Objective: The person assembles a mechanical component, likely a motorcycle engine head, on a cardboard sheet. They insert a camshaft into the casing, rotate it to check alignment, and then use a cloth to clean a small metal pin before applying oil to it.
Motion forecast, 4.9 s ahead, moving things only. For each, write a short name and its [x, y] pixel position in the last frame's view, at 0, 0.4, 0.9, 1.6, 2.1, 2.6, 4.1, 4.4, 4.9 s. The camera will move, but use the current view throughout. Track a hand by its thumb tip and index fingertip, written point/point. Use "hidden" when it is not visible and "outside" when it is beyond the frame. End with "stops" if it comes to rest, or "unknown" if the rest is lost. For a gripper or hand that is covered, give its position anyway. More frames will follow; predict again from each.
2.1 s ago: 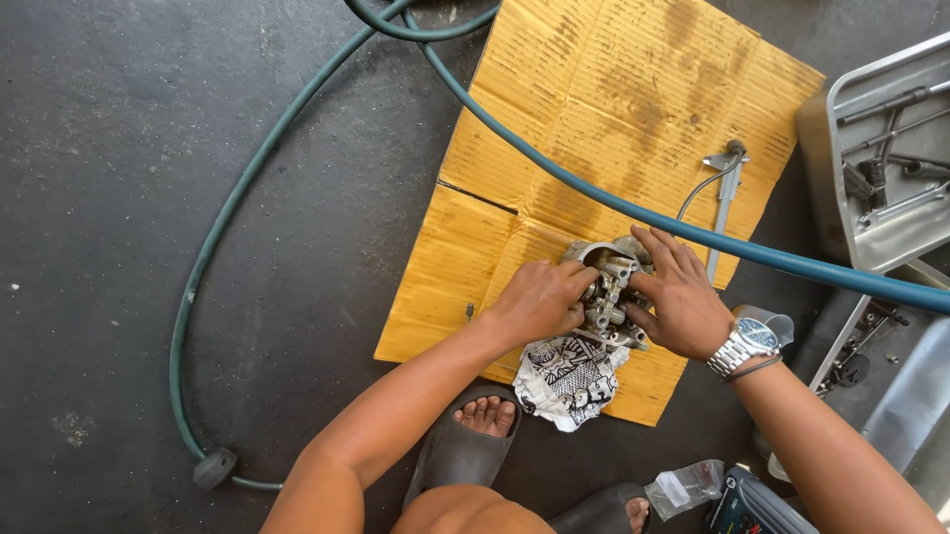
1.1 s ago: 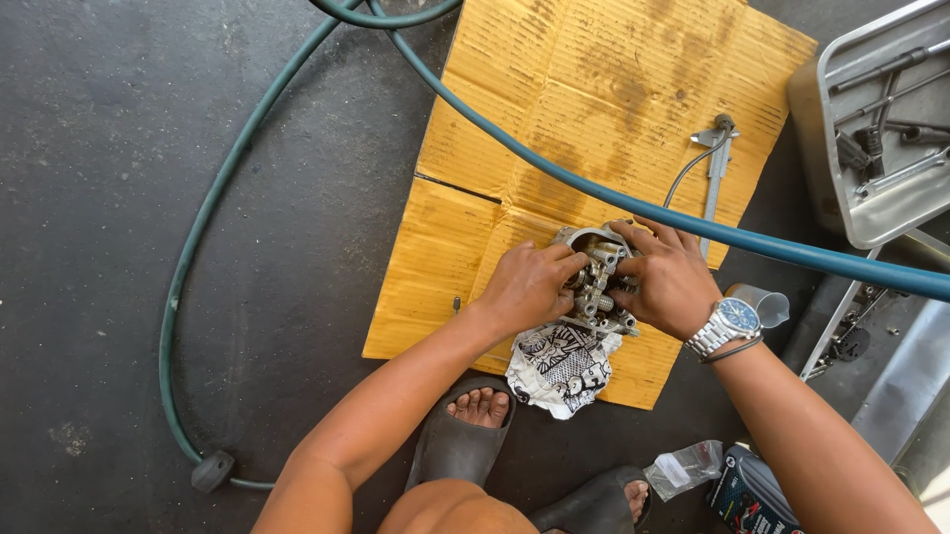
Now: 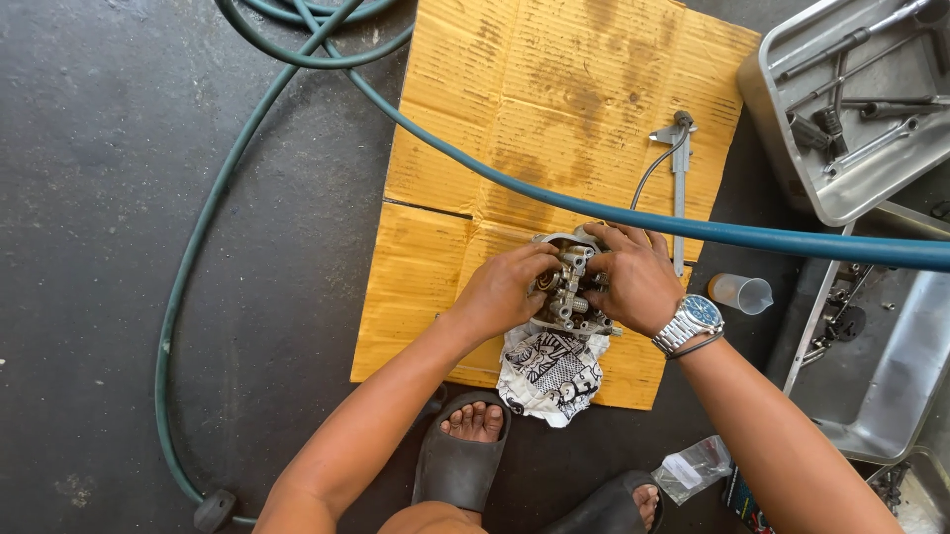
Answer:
metal engine cylinder head: [572, 282] [572, 285] [576, 285] [585, 286] [580, 286] [579, 286] [582, 303] [578, 300] [578, 290]
left hand: [540, 296]/[559, 267] [538, 298]/[559, 270] [535, 295]/[560, 270] [549, 296]/[567, 265] [553, 295]/[568, 266] [550, 293]/[561, 268] [551, 312]/[567, 275] [548, 308]/[566, 278] [543, 298]/[555, 274]
right hand: [590, 300]/[587, 285] [593, 297]/[586, 283] [632, 299]/[629, 280] [615, 301]/[616, 279] [598, 299]/[594, 276] [597, 294]/[598, 284] [603, 299]/[599, 284] [596, 307]/[585, 287] [595, 300]/[594, 281]

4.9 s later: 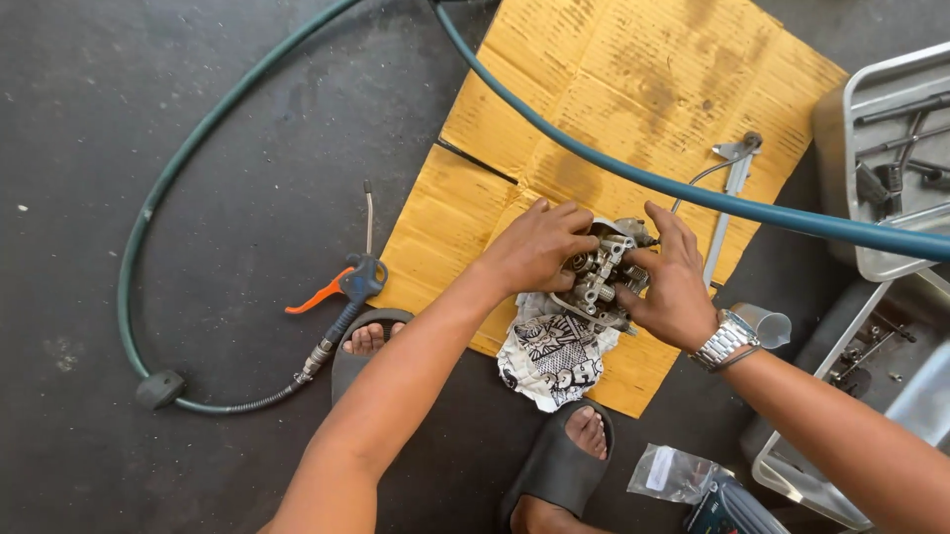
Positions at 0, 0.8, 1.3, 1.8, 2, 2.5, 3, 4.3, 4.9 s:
left hand: [567, 274]/[585, 252] [568, 277]/[575, 262] [574, 272]/[573, 272] [562, 279]/[568, 270] [574, 279]/[582, 264] [568, 271]/[581, 255] stops

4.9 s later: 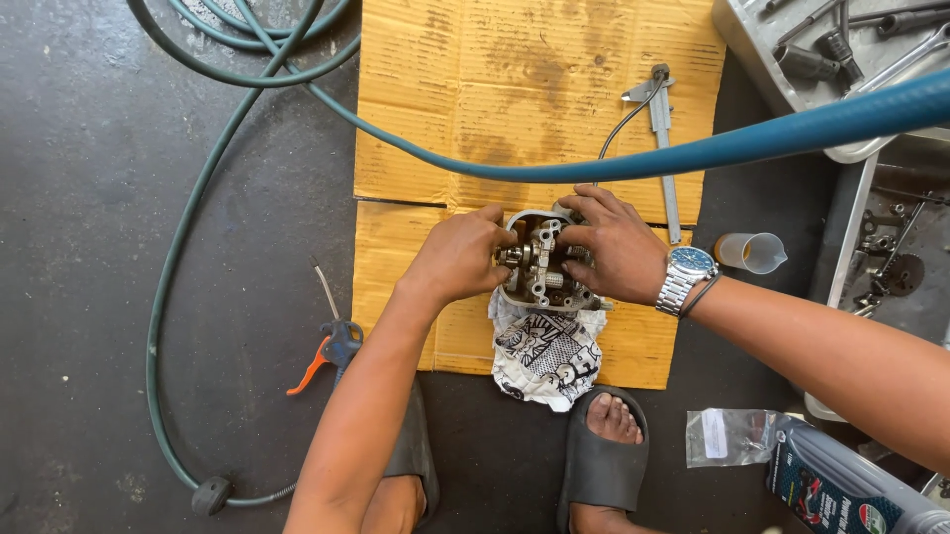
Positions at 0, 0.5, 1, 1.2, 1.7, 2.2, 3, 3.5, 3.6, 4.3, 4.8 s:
metal camshaft: [515, 257] [484, 251] [503, 352] [504, 356] [512, 369] [523, 374] [496, 325] [461, 273] [461, 262] [496, 261] [507, 271]
left hand: [503, 275]/[510, 253] [468, 269]/[478, 241] [482, 372]/[521, 329] [486, 389]/[525, 348] [493, 394]/[531, 351] [503, 400]/[540, 354] [473, 348]/[487, 310] [460, 295]/[466, 250] [463, 284]/[467, 244] [497, 280]/[500, 244] [510, 290]/[509, 253]
right hand: [570, 265]/[562, 252] [577, 256]/[564, 238] [530, 360]/[503, 326] [548, 360]/[522, 323] [554, 384]/[538, 347] [546, 407]/[537, 367] [524, 348]/[523, 322] [508, 297]/[496, 261] [522, 288]/[512, 253] [560, 277]/[548, 260] [557, 272]/[557, 261]

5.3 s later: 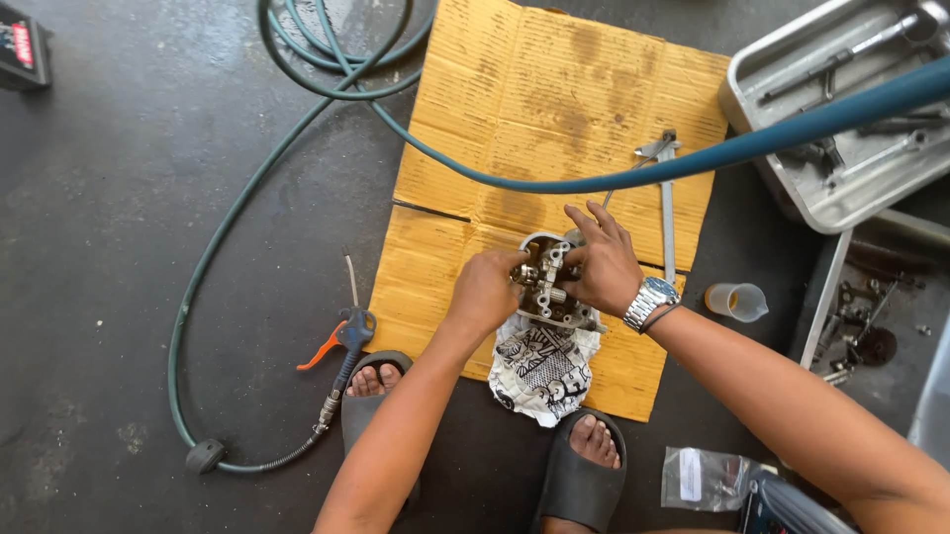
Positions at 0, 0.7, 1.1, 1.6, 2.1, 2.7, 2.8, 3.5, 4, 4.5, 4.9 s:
metal camshaft: [527, 274] [533, 274] [534, 276] [532, 273] [540, 271] [542, 272] [540, 271] [541, 277] [544, 275] [560, 281] [562, 280]
left hand: [517, 288]/[530, 259] [516, 286]/[533, 268] [522, 286]/[539, 262] [526, 284]/[539, 259] [535, 279]/[534, 272] [536, 274]/[535, 272] [535, 276]/[535, 274] [535, 277]/[536, 278] [521, 278]/[533, 266] [523, 306]/[530, 276] [524, 303]/[534, 276]
right hand: [566, 286]/[565, 272] [571, 284]/[569, 276] [566, 286]/[564, 272] [563, 280]/[568, 271] [563, 276]/[571, 273] [565, 275]/[572, 270] [566, 274]/[573, 272] [567, 272]/[571, 270] [568, 270]/[565, 260] [605, 307]/[616, 285] [594, 309]/[603, 285]

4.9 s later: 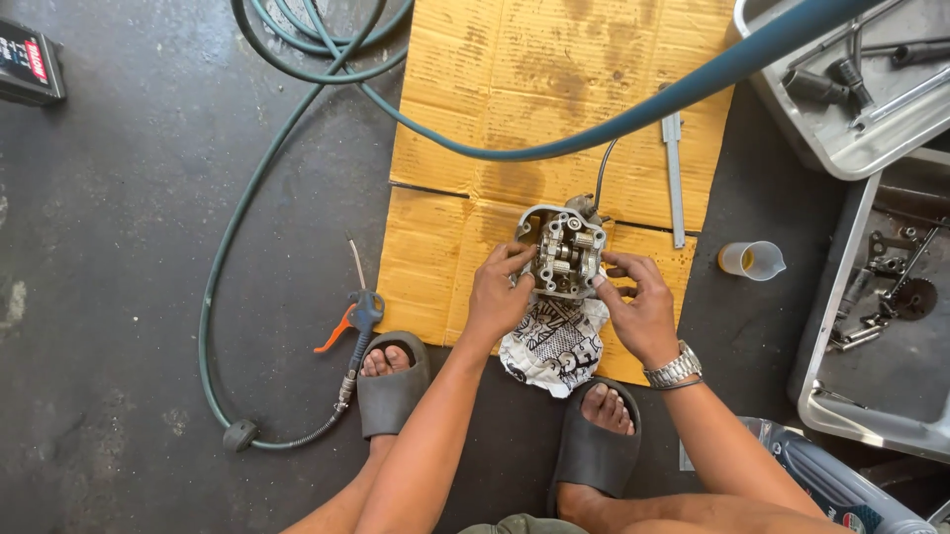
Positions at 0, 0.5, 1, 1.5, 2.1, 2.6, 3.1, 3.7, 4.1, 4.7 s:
left hand: [526, 277]/[535, 250] [531, 259]/[537, 246] [524, 255]/[525, 251] [528, 254]/[534, 245] [527, 256]/[533, 247] [518, 264]/[525, 246] [514, 271]/[522, 248] [526, 259]/[529, 250] [531, 261]/[534, 249] [539, 350]/[533, 339]
right hand: [597, 279]/[606, 254] [611, 276]/[621, 252] [599, 282]/[606, 255] [598, 276]/[602, 253] [605, 279]/[611, 256] [606, 287]/[613, 261] [584, 297]/[566, 256] [605, 303]/[600, 274] [611, 306]/[612, 278] [575, 354]/[583, 349]

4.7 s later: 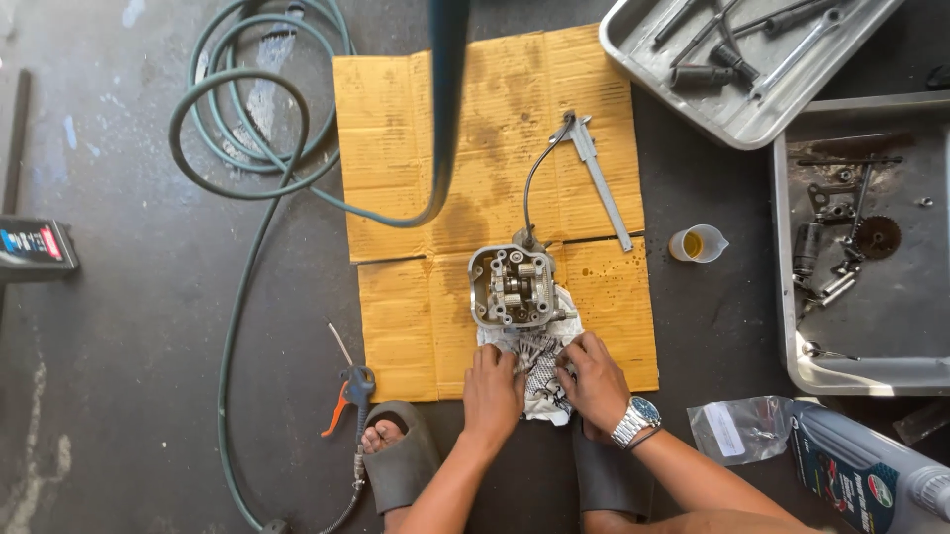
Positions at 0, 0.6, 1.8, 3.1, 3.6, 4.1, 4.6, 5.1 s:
black-and-white patterned cloth: [542, 377] [549, 402] [540, 389] [625, 330] [671, 337] [696, 317] [737, 314] [688, 374]
small metal pin: hidden hidden [829, 283] hidden [651, 309] [685, 329] [717, 336] hidden
left hand: [520, 374]/[512, 365] [540, 387]/[525, 385] [536, 379]/[533, 375] [601, 289]/[611, 274] [630, 279]/[672, 283] [657, 297]/[693, 282] [748, 373]/[714, 292] [689, 325]/[689, 348]
right hand: [558, 370]/[564, 363] [559, 387]/[586, 391] [827, 294]/[841, 305] [657, 353]/[666, 316] [758, 351]/[813, 318] [713, 371]/[736, 354] [723, 376]/[747, 369] [760, 366]/[776, 322]

